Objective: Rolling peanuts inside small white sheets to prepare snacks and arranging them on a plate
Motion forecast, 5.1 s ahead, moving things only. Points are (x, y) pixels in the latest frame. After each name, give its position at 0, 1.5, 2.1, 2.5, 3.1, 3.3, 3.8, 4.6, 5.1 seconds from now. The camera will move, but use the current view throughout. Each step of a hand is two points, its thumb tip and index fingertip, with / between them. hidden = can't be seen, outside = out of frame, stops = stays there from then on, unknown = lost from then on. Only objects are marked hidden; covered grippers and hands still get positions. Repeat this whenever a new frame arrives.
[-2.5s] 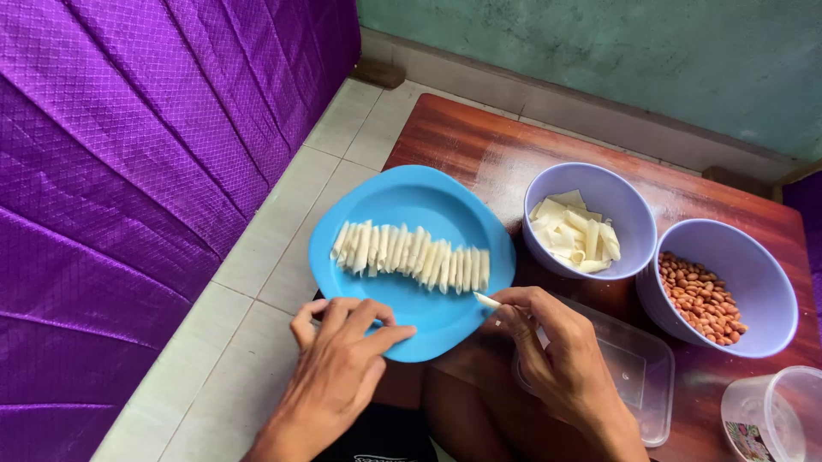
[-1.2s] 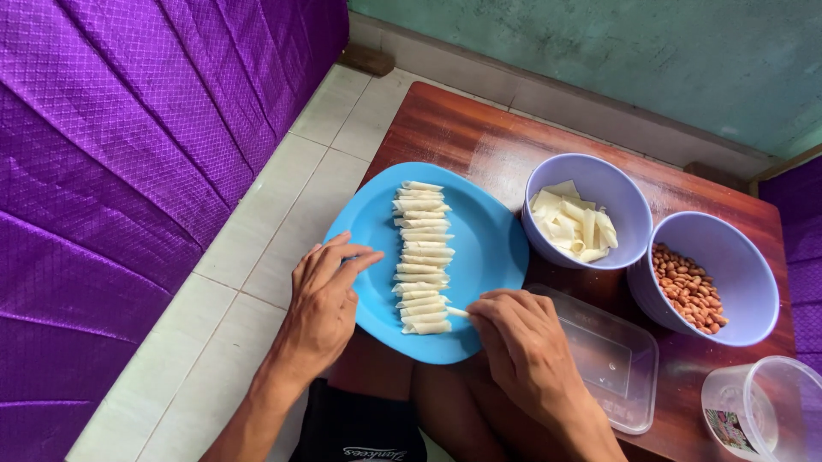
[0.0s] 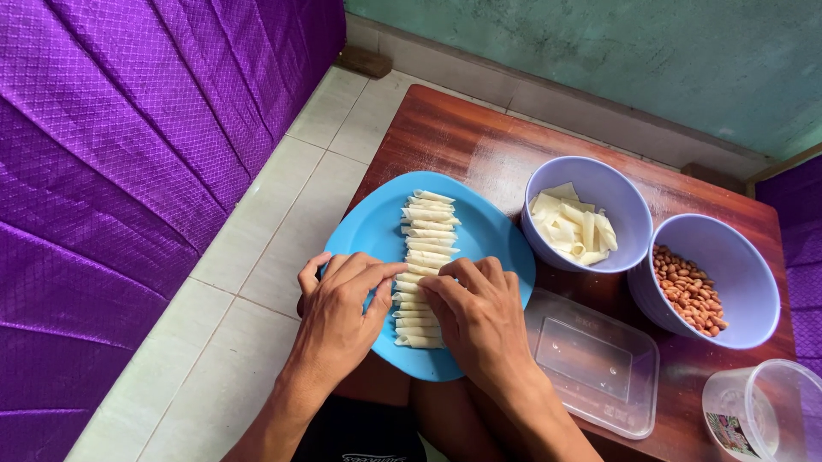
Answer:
left hand: (385, 286)/(406, 272) (419, 284)/(425, 277) (562, 360)/(585, 345) (529, 314)/(543, 306) (465, 288)/(509, 269) (527, 274)/(556, 239) (584, 345)/(586, 315) (544, 431)/(577, 401) (526, 436)/(570, 406)
right hand: (429, 289)/(424, 284) (485, 310)/(477, 294) (560, 352)/(559, 340) (615, 343)/(638, 311) (644, 340)/(677, 310) (592, 337)/(598, 310) (595, 366)/(595, 351) (523, 403)/(538, 393) (512, 401)/(532, 399)

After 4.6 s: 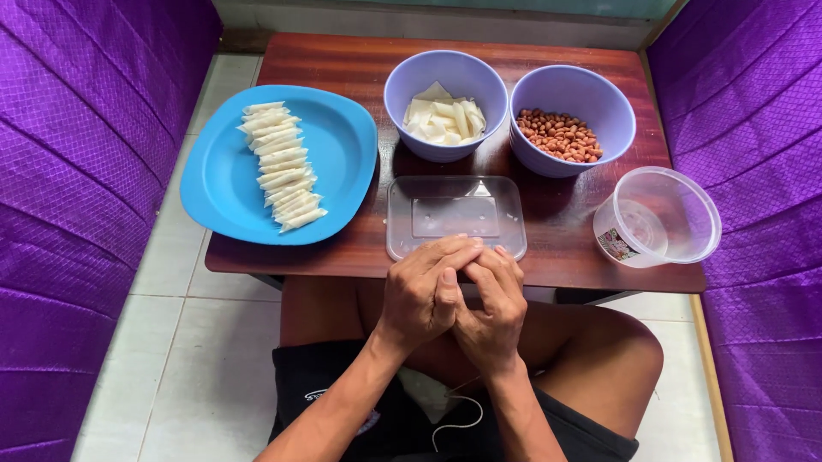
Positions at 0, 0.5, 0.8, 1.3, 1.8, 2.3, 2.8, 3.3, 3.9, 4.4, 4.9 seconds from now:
left hand: (448, 274)/(480, 248) (438, 285)/(476, 255) (441, 274)/(476, 250) (453, 261)/(475, 246) (461, 238)/(486, 229) (474, 243)/(497, 239) (428, 169)/(450, 156) (425, 140)/(448, 135) (445, 118)/(453, 111) (422, 110)/(434, 92) (387, 104)/(403, 77)
right hand: (447, 273)/(457, 261) (437, 274)/(455, 267) (440, 267)/(455, 259) (453, 275)/(451, 279) (451, 264)/(451, 254) (465, 275)/(462, 264) (487, 192)/(472, 166) (468, 174)/(456, 161) (478, 141)/(469, 126) (477, 137)/(469, 119) (427, 159)/(430, 143)

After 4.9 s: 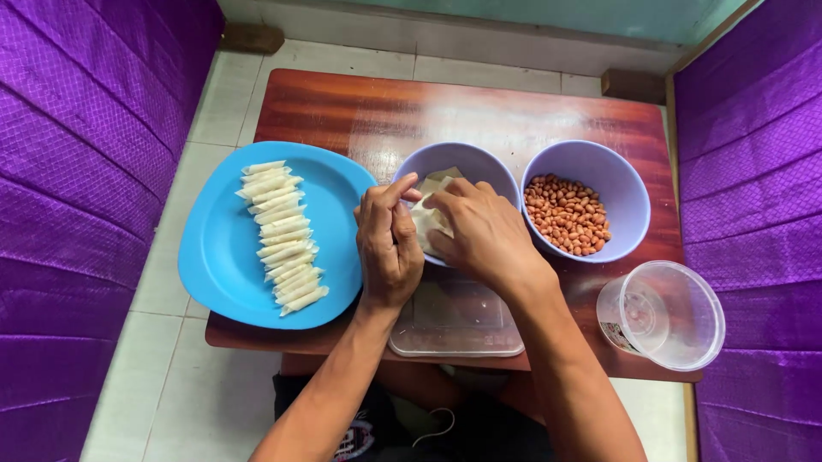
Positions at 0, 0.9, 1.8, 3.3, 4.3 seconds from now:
small white wrapper sheet: hidden (452, 213) (458, 231) (437, 281) (461, 316)
left hand: (397, 203)/(415, 176) (402, 206)/(418, 180) (445, 220)/(449, 216) (424, 276)/(424, 278) (459, 292)/(461, 290)
right hand: (434, 234)/(438, 215) (468, 213)/(461, 212) (482, 222)/(471, 236) (543, 264)/(558, 240) (458, 330)/(472, 289)

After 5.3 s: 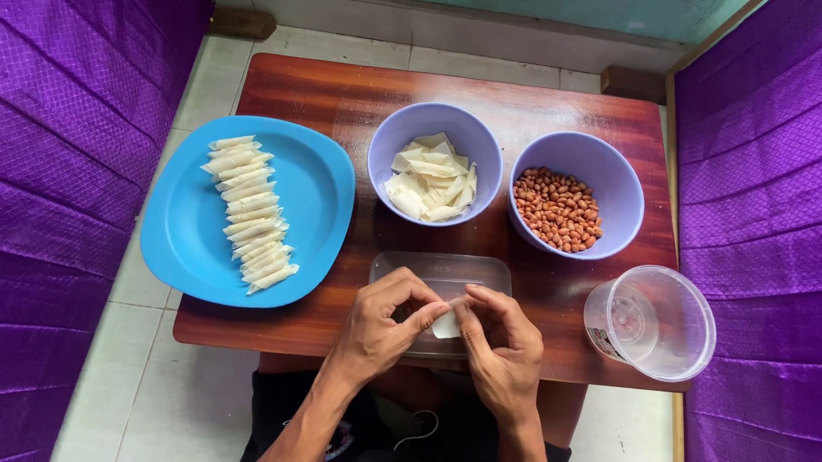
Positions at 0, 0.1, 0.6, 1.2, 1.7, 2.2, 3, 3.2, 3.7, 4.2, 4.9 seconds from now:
left hand: (445, 307)/(440, 309) (446, 307)/(431, 312) (439, 308)/(439, 298) (435, 296)/(439, 287) (551, 240)/(555, 233) (551, 251)/(558, 247) (548, 255)/(557, 248) (548, 255)/(558, 249) (551, 256)/(558, 253) (552, 256)/(559, 254) (446, 300)/(453, 291)
right hand: (459, 311)/(467, 290) (462, 310)/(469, 289) (452, 311)/(457, 301) (456, 319)/(457, 288) (527, 225)/(530, 191) (608, 193)/(594, 192) (590, 209)/(583, 205) (563, 203)/(558, 193) (568, 215)/(569, 216) (567, 216)/(570, 211) (491, 326)/(478, 312)

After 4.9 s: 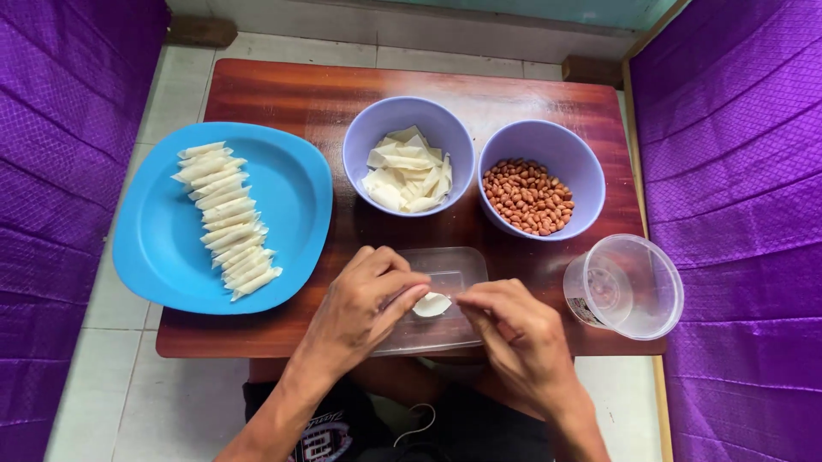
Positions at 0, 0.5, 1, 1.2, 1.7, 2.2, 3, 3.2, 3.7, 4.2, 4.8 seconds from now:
left hand: (423, 288)/(429, 280) (421, 325)/(419, 317) (422, 323)/(423, 317) (422, 323)/(424, 314) (423, 317)/(418, 313) (415, 318)/(421, 305) (418, 311)/(416, 302) (421, 307)/(426, 289) (422, 306)/(425, 297) (422, 306)/(423, 296) (425, 298)/(418, 293)
right hand: (468, 309)/(455, 297) (437, 324)/(424, 313) (433, 327)/(434, 304) (432, 326)/(435, 302) (431, 328)/(427, 317) (427, 320)/(422, 310) (432, 320)/(422, 299) (427, 313)/(426, 301) (432, 311)/(422, 289) (433, 308)/(436, 301) (432, 302)/(427, 284)

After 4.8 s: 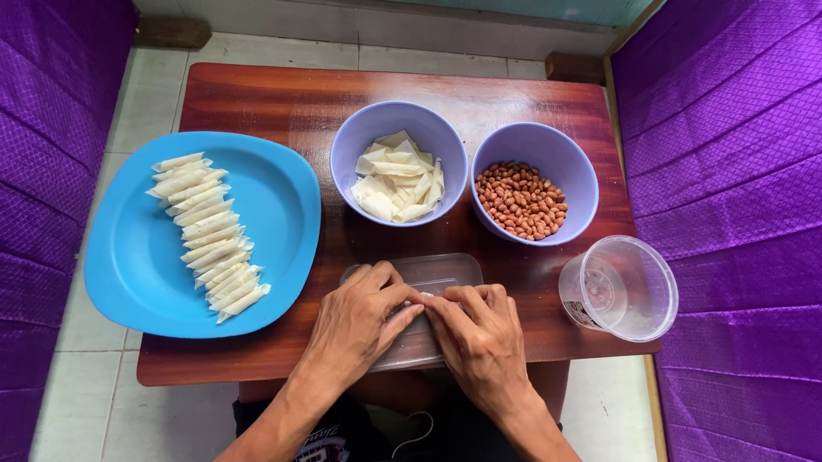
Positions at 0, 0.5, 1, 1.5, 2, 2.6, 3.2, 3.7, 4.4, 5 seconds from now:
small white wrapper sheet: (425, 296) (425, 300) (421, 300) (427, 304) (482, 289) (481, 283) (475, 297) (447, 301) (433, 314) hidden
round clear plastic tub: (619, 289) (619, 289) (619, 289) (619, 289) (620, 285) (597, 293) stops
left hand: (421, 306)/(414, 302) (420, 310)/(414, 303) (411, 289)/(414, 288) (424, 315)/(431, 296) (484, 292)/(489, 293) (487, 289)/(496, 292) (476, 292)/(481, 311) (457, 312)/(442, 292) (408, 303)/(422, 306) (408, 318)/(412, 306)
right hand: (428, 311)/(422, 293) (429, 313)/(425, 302) (429, 305)/(431, 298) (433, 304)/(424, 322) (562, 300)/(595, 280) (507, 321)/(507, 292) (528, 319)/(527, 298) (469, 323)/(450, 306) (441, 325)/(432, 317) (411, 322)/(402, 306)

